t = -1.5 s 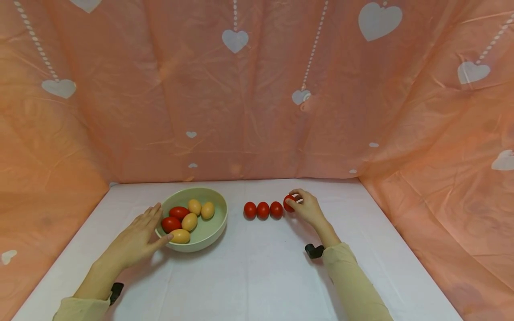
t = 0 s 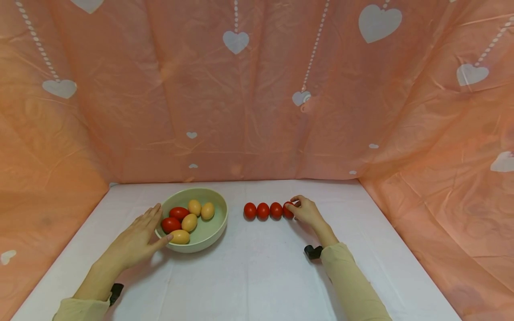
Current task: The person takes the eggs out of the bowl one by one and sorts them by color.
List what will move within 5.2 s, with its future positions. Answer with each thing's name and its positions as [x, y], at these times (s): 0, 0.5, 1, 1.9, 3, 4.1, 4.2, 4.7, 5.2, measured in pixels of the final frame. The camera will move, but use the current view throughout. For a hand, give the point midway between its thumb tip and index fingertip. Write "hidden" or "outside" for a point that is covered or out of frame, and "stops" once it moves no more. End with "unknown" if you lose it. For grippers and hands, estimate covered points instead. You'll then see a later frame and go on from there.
right hand: [286, 205] [286, 202] [274, 194] [217, 196] [181, 207] [173, 221] [173, 221] [174, 219] [178, 212]

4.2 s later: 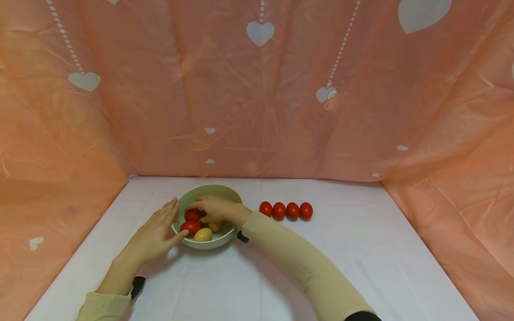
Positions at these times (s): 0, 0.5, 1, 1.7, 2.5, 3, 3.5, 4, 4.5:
red egg: [193, 215] [193, 213] [198, 205] [219, 196] [263, 195] [294, 196] [314, 194] [325, 202] [323, 209]
right hand: [189, 217] [190, 214] [194, 208] [215, 199] [259, 197] [288, 198] [309, 195] [320, 201] [318, 209]

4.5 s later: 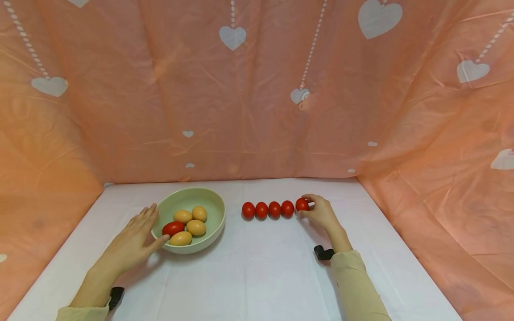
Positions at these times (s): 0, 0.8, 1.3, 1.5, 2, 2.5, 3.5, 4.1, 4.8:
right hand: [298, 206] [296, 208] [297, 206] [297, 203] [286, 198] [263, 197] [205, 203] [179, 220] [168, 228]

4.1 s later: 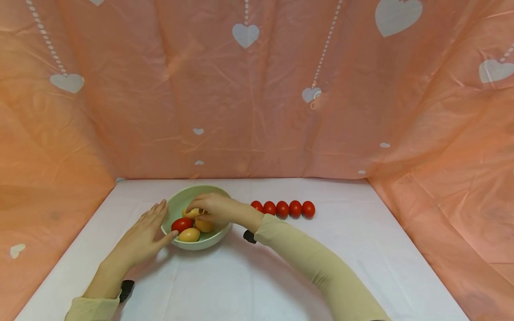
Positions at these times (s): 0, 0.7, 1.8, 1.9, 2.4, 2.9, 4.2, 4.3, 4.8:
red egg: [182, 225] [179, 224] [181, 224] [182, 222] [188, 215] [198, 207] [264, 193] [269, 193] [291, 193]
right hand: [188, 216] [177, 224] [177, 224] [178, 223] [183, 216] [195, 210] [261, 195] [266, 195] [289, 193]

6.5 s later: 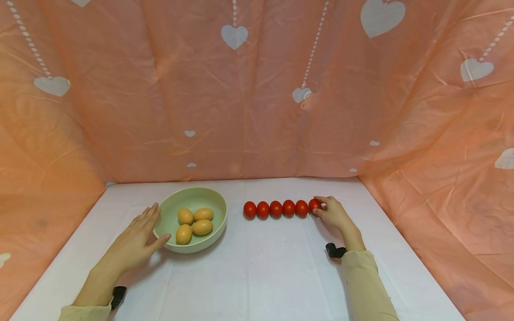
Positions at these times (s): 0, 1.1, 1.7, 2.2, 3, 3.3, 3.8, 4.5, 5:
right hand: [311, 205] [311, 200] [300, 195] [278, 197] [231, 204] [212, 209] [191, 220] [175, 231] [174, 233]

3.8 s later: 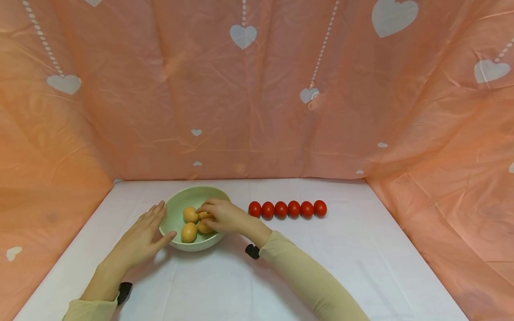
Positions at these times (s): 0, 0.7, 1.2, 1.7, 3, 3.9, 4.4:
yellow egg: [189, 233] [185, 233] [185, 233] [185, 232] [194, 214] [247, 216] [261, 228]
right hand: [197, 218] [181, 229] [179, 231] [180, 230] [193, 214] [243, 216] [257, 226]

